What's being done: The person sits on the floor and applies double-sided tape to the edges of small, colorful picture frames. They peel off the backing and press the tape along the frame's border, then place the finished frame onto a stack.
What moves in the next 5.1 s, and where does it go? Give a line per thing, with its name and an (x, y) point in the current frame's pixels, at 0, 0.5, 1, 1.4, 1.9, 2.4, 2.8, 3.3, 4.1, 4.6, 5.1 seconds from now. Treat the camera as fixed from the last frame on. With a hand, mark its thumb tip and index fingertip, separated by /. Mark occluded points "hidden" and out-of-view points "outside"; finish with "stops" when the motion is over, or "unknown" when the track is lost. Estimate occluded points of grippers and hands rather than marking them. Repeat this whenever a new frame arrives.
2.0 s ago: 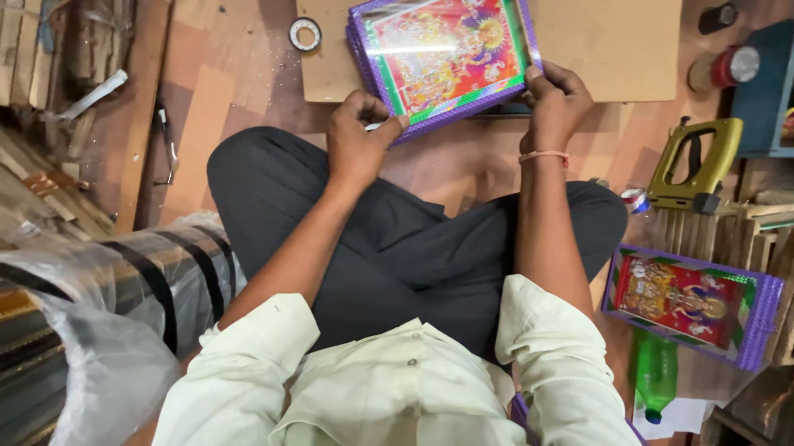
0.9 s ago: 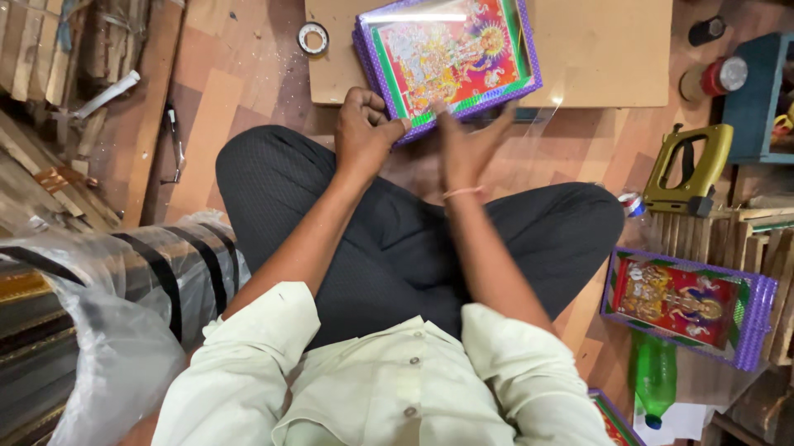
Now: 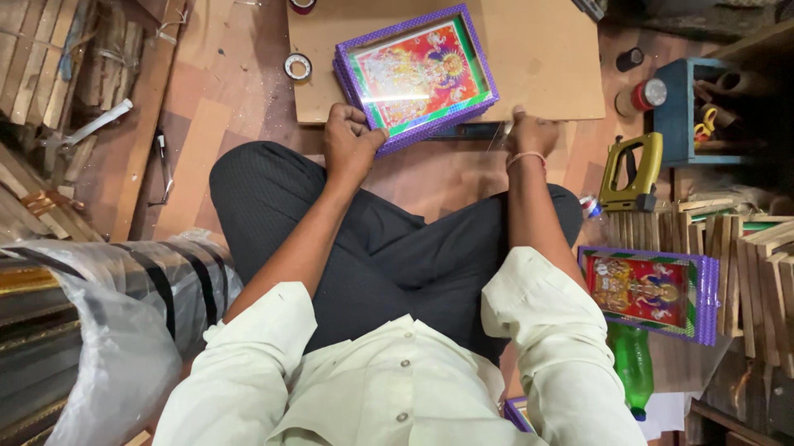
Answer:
purple-bordered deity picture frame: (417, 74) (434, 81) (439, 80) (441, 81) (446, 78) (462, 74) (472, 77) (443, 69) (444, 79) (444, 79) (437, 70)
small roll of green tape: hidden hidden hidden (395, 149) (376, 114) (383, 82) (400, 124) (421, 176) (446, 178) (439, 171) (407, 146)
left hand: (386, 129)/(365, 118) (393, 136)/(380, 126) (396, 135)/(392, 128) (399, 132)/(396, 128) (384, 77)/(375, 66) (405, 79)/(389, 63) (423, 121)/(395, 86) (435, 155)/(397, 129) (463, 185)/(442, 132) (454, 170)/(439, 151) (432, 144)/(408, 157)
right hand: (518, 107)/(531, 109) (465, 139)/(478, 117) (415, 150)/(419, 119) (416, 148)/(418, 118) (513, 123)/(529, 106) (441, 152)/(446, 141) (470, 145)/(480, 138) (483, 127)/(484, 113) (474, 168)/(461, 164) (463, 163)/(458, 161) (499, 108)/(502, 108)

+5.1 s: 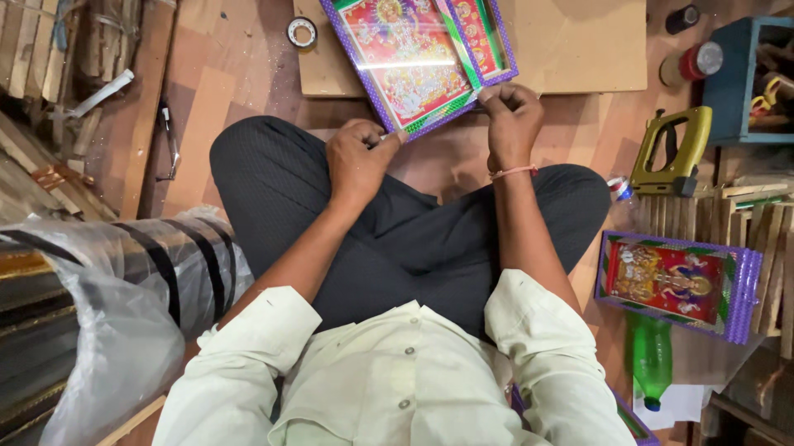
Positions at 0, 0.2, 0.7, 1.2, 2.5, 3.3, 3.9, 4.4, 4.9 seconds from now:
small roll of green tape: (375, 140) (375, 137) (374, 135) (374, 138) (374, 137) hidden hidden (387, 151) (352, 124)
left hand: (402, 138)/(377, 152) (399, 131)/(377, 144) (400, 127)/(381, 125) (399, 130)/(383, 127) (398, 130)/(386, 129) (399, 130)/(382, 129) (390, 133)/(383, 125) (387, 135)/(382, 130) (352, 83)/(352, 82)
right hand: (484, 94)/(487, 94) (484, 91)/(484, 91) (482, 85)/(484, 85) (480, 86)/(498, 79) (478, 86)/(495, 85) (525, 82)/(525, 87) (415, 143)/(413, 120) (410, 147)/(412, 125) (496, 116)/(507, 101)

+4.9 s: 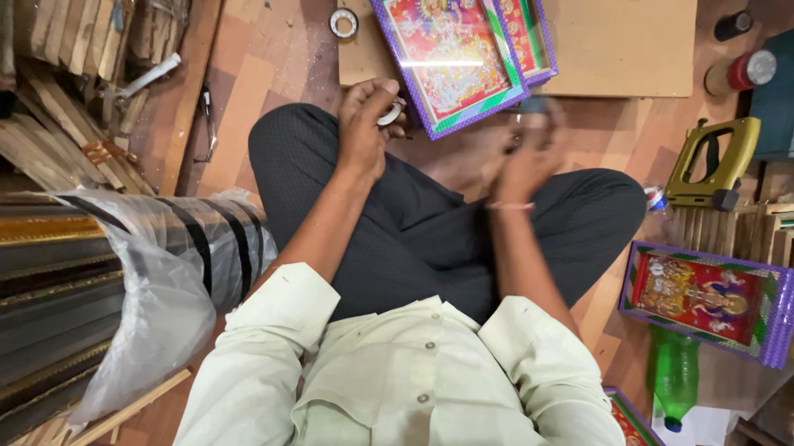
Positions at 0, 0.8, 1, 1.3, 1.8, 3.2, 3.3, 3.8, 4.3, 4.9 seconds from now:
purple-bordered deity picture frame: (448, 52) (451, 48) (461, 51) (465, 52) (472, 52) (468, 35) (468, 35) (468, 36) (467, 41) (466, 44)
small roll of green tape: (390, 114) (356, 72) (401, 150) (418, 169) (439, 166) (404, 120) stops
left hand: (394, 73)/(392, 73) (383, 39)/(369, 41) (406, 110)/(391, 91) (443, 160)/(414, 122) (457, 178)/(439, 117) (429, 113)/(407, 127) (429, 113)/(407, 127) (428, 114)/(410, 118) (430, 114)/(413, 108) (426, 119)/(415, 116)
right hand: (535, 113)/(547, 98) (471, 125)/(471, 122) (537, 84)/(538, 71) (562, 59)/(578, 43) (473, 158)/(460, 152) (555, 56)/(555, 60) (553, 57)/(554, 61) (555, 59)/(577, 41) (553, 53)/(558, 51) (544, 52)/(575, 51)

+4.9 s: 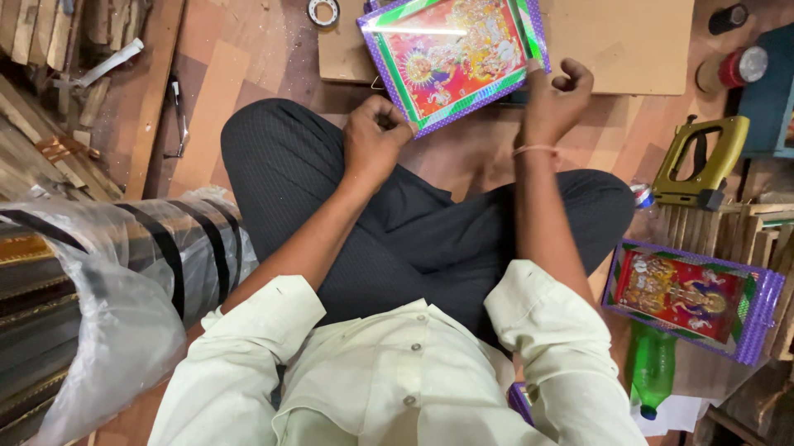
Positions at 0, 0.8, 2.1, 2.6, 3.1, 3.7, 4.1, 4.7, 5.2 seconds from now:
purple-bordered deity picture frame: (454, 52) (456, 54) (451, 64) (456, 55) (446, 60) (430, 57) (430, 57) (431, 53) (431, 47)
small roll of green tape: (387, 126) hidden (394, 136) (365, 71) (371, 129) (420, 178) (419, 178) (387, 131) (386, 125)
left hand: (413, 127)/(401, 123) (418, 124)/(400, 120) (395, 109)/(397, 109) (378, 54)/(356, 18) (386, 105)/(361, 80) (443, 199)/(418, 131) (445, 192)/(417, 121) (418, 138)/(390, 146) (411, 123)/(383, 135)
right hand: (534, 58)/(565, 57) (547, 89)/(544, 89) (424, 146)/(426, 118) (576, 87)/(607, 74) (451, 136)/(458, 118) (492, 142)/(488, 133) (451, 168)/(444, 161) (493, 110)/(495, 112) (505, 96)/(505, 97)

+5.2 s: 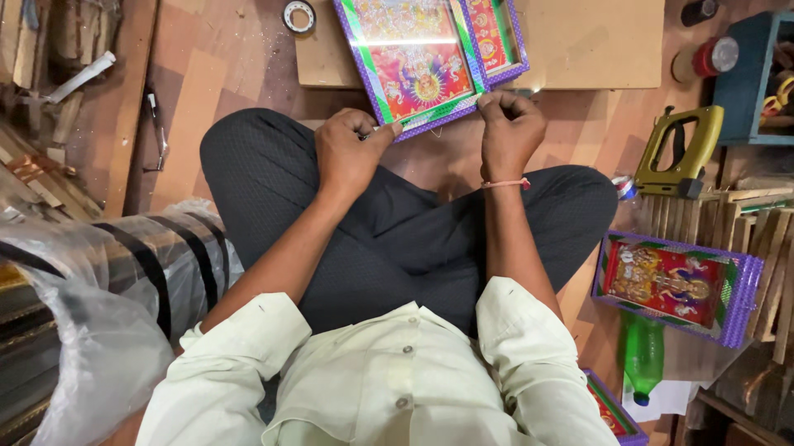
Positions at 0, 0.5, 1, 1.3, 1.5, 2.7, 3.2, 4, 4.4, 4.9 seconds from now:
left hand: (394, 128)/(368, 141) (395, 128)/(369, 143) (394, 129)/(369, 144) (394, 127)/(374, 128) (395, 126)/(378, 125) (393, 127)/(376, 121) (393, 128)/(379, 123) stops
right hand: (487, 97)/(487, 99) (486, 96)/(489, 96) (483, 98)/(498, 84) (486, 93)/(491, 85) (487, 92)/(492, 84) (421, 117)/(493, 99) (479, 87)/(491, 92) (484, 134)/(491, 118) (402, 152)/(409, 118) (398, 152)/(405, 118)

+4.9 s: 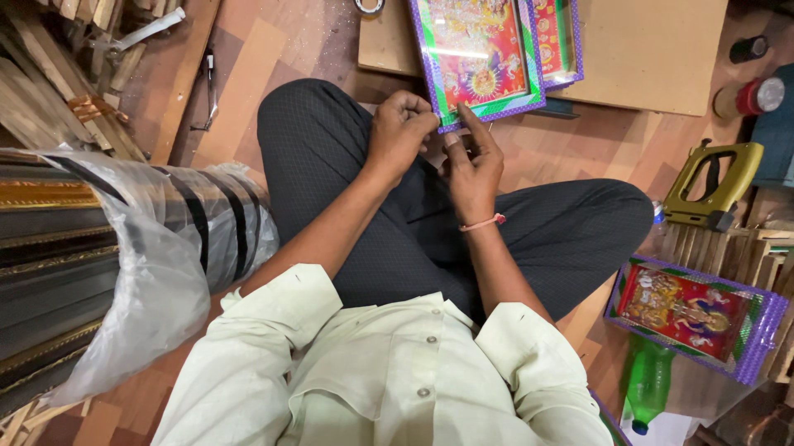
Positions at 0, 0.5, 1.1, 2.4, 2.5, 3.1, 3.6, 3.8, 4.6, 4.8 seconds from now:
purple-bordered deity picture frame: (475, 50) (477, 50) (477, 36) (778, 302) (728, 307) (698, 306) (720, 313) stops
small roll of green tape: hidden (425, 132) (434, 154) hidden hidden (425, 119) (454, 124) (453, 124) (471, 142) (474, 150)
left hand: (434, 115)/(430, 112) (432, 111)/(427, 106) (452, 150)/(452, 101) (418, 124)/(407, 88) (419, 121)/(408, 87) (445, 127)/(434, 75) (467, 139)/(461, 69) (466, 146)/(455, 68) (480, 161)/(484, 96) (483, 170)/(497, 112)
right hand: (448, 136)/(460, 104) (447, 136)/(459, 104) (586, 89)/(597, 79) (791, 349)/outside (746, 344)/(767, 343) (745, 309)/(778, 308) (490, 133)/(480, 108) (489, 139)/(479, 118) (491, 156)/(493, 137) (500, 155)/(499, 143)

